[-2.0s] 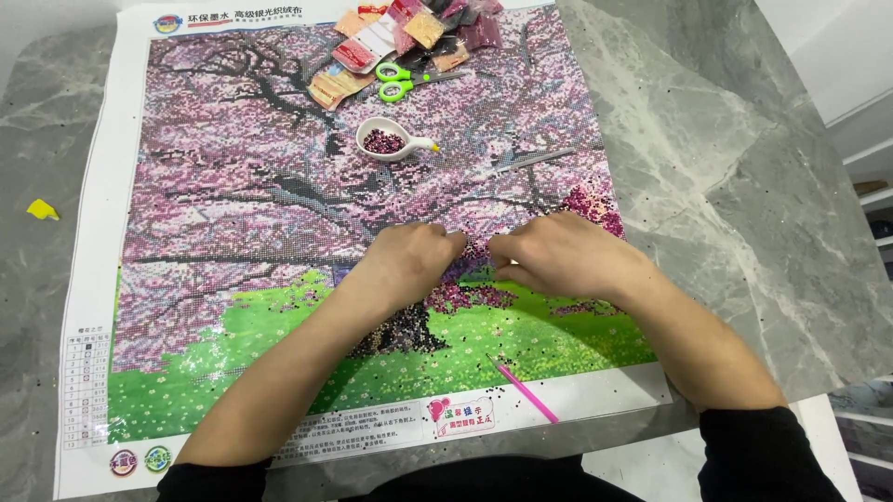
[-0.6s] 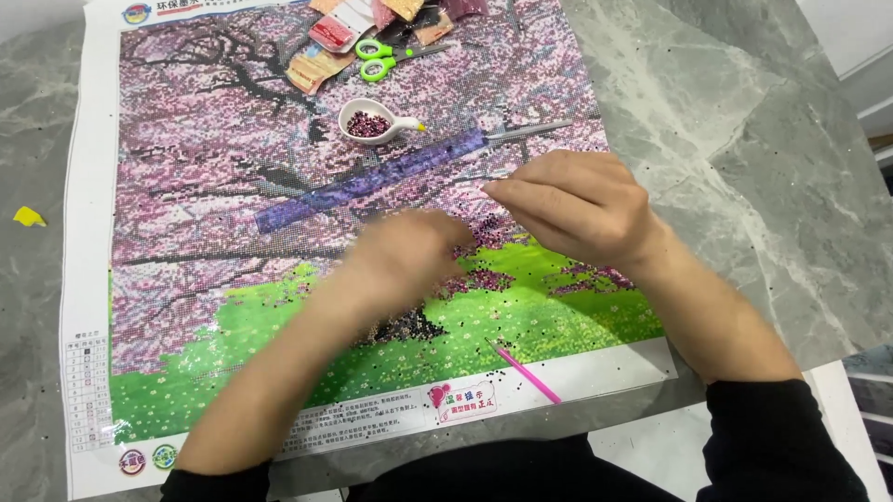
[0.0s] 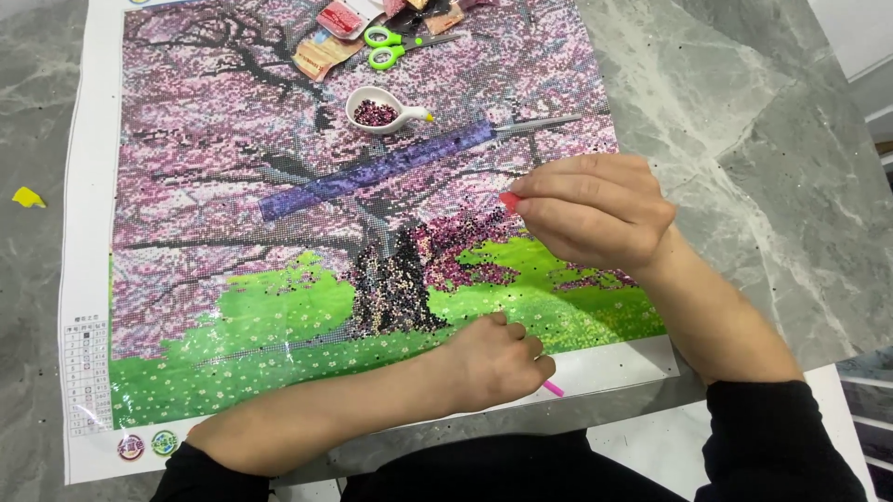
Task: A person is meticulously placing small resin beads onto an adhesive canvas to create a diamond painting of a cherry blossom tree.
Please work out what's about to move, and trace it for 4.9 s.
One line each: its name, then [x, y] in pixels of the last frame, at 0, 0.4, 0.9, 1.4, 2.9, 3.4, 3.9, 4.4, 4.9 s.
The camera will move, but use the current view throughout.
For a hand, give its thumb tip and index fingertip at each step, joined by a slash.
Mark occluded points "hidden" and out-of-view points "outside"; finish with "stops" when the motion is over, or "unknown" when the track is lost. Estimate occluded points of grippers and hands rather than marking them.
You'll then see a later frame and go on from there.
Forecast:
pink drill pen: [537, 376] [514, 267] [422, 217] [426, 220] [449, 182] [453, 185] [455, 187] [456, 191] [455, 196]
small red wax square: [509, 201] [517, 198] [508, 282] [517, 297] [493, 164] stops
left hand: [512, 369]/[527, 366] [506, 300]/[525, 276] [430, 221]/[447, 208] [439, 237]/[454, 224] [459, 210]/[462, 203] [461, 212]/[465, 207] [463, 214]/[467, 209] stops
right hand: [511, 199]/[517, 208] [515, 197]/[515, 205] [503, 287]/[512, 288] [514, 299]/[524, 306] [498, 157]/[499, 168] stops

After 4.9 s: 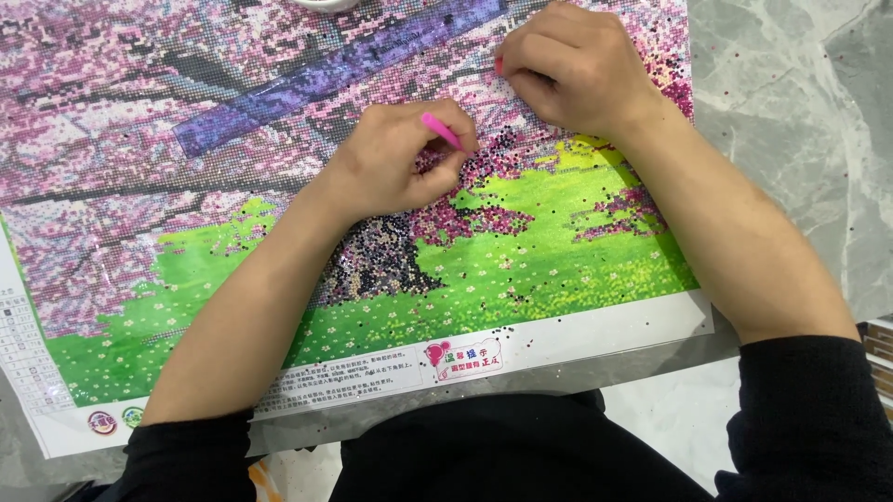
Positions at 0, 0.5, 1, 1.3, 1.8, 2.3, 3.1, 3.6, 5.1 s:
pink drill pen: [446, 135] [449, 132] [447, 128] [446, 127] [443, 121] [441, 115] [441, 113] [441, 114] [431, 105]
small red wax square: [498, 64] [510, 110] [493, 146] [493, 146] [494, 143] [495, 143] [495, 151] stops
left hand: [461, 150]/[465, 147] [458, 150]/[472, 149] [459, 146]/[475, 148] [458, 148]/[474, 146] [457, 149]/[470, 142] [455, 144]/[467, 135] [455, 143]/[468, 137] [460, 142]/[468, 136] [456, 130]/[458, 122]
right hand: [509, 49]/[507, 71] [499, 107]/[491, 129] [488, 147]/[484, 166] [490, 146]/[488, 164] [486, 149]/[479, 163] [487, 147]/[481, 163] [482, 165]/[483, 164] [479, 166]/[485, 163] [483, 156]/[475, 161]

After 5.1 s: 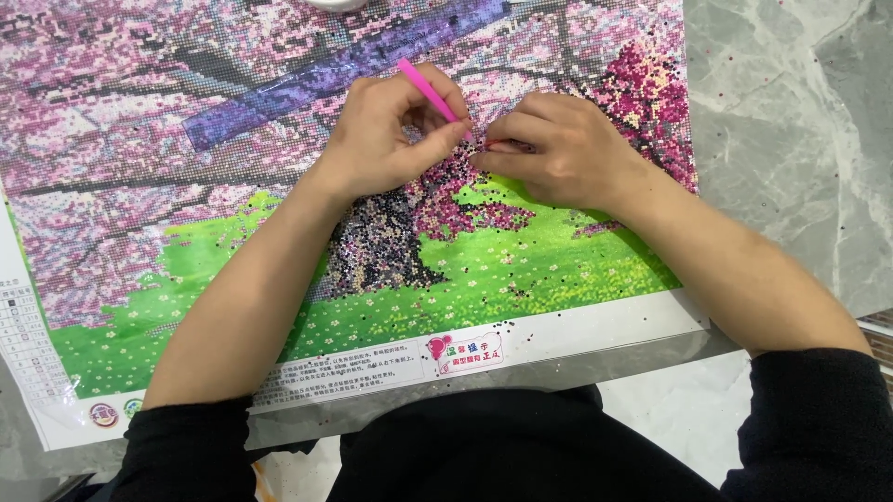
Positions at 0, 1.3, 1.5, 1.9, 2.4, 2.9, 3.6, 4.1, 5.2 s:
small red wax square: [495, 146] [498, 148] [491, 151] [488, 153] [484, 156] [485, 161] [483, 168] [482, 170] [489, 157]
left hand: [461, 125]/[463, 118] [463, 128]/[465, 118] [464, 129]/[465, 119] [466, 135]/[466, 125] [468, 132]/[466, 122] [473, 135]/[469, 127] [470, 139]/[467, 137] [470, 139]/[464, 139] [470, 136]/[470, 132]
right hand: [485, 153]/[478, 157] [477, 164]/[479, 159] [478, 165]/[484, 160] [487, 154]/[489, 155] [480, 163]/[489, 163] [483, 168]/[489, 164] [483, 177]/[489, 168] [481, 179]/[491, 170] [484, 164]/[494, 162]

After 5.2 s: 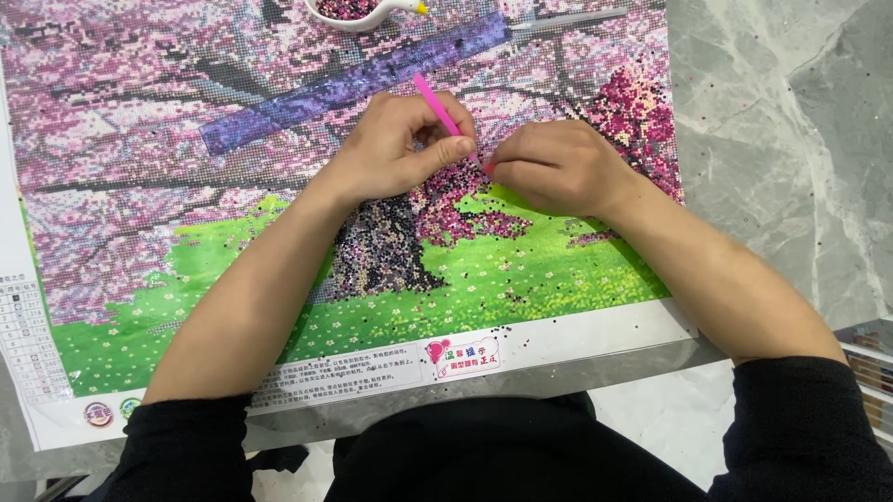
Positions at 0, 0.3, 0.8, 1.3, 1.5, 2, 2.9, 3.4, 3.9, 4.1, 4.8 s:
small red wax square: [490, 167] [488, 170] [503, 168] [504, 168] [501, 166] hidden hidden hidden [508, 147] [505, 150] [493, 161]
right hand: [485, 174]/[495, 172] [482, 177]/[496, 177] [497, 166]/[520, 182] [496, 169]/[514, 180] [491, 165]/[508, 176] [490, 156]/[502, 171] [484, 160]/[483, 161] [491, 163]/[487, 157] [488, 160]/[491, 157] [487, 166]/[490, 159] [493, 156]/[490, 156]

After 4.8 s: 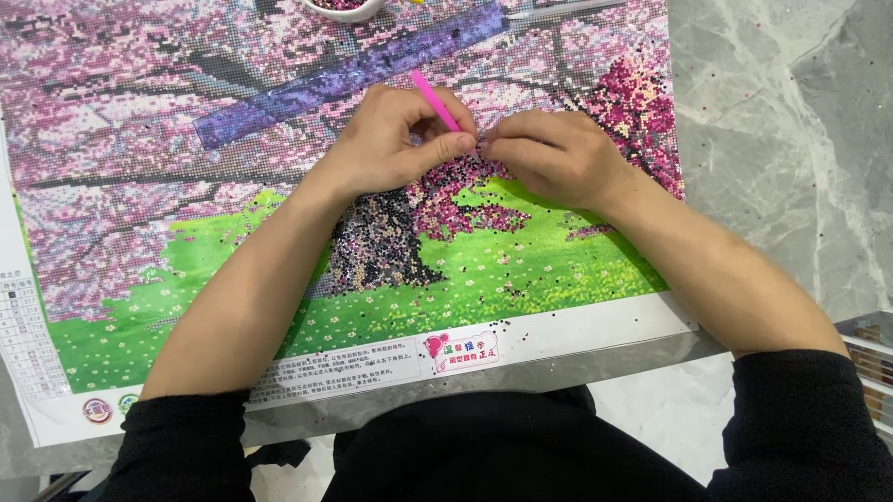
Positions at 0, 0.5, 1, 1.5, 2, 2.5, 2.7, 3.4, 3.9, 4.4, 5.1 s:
small red wax square: [491, 153] [483, 161] [484, 165] [483, 164] [480, 168] [487, 154] [482, 165] [481, 167] [478, 171] [484, 160] [480, 169]
right hand: [490, 148]/[488, 148] [480, 171]/[486, 168] [480, 170]/[488, 169] [478, 171]/[486, 169] [473, 178]/[486, 173] [482, 166]/[490, 162] [477, 177]/[484, 171] [475, 176]/[482, 171] [472, 178]/[485, 174] [480, 166]/[489, 165] [478, 177]/[482, 170]

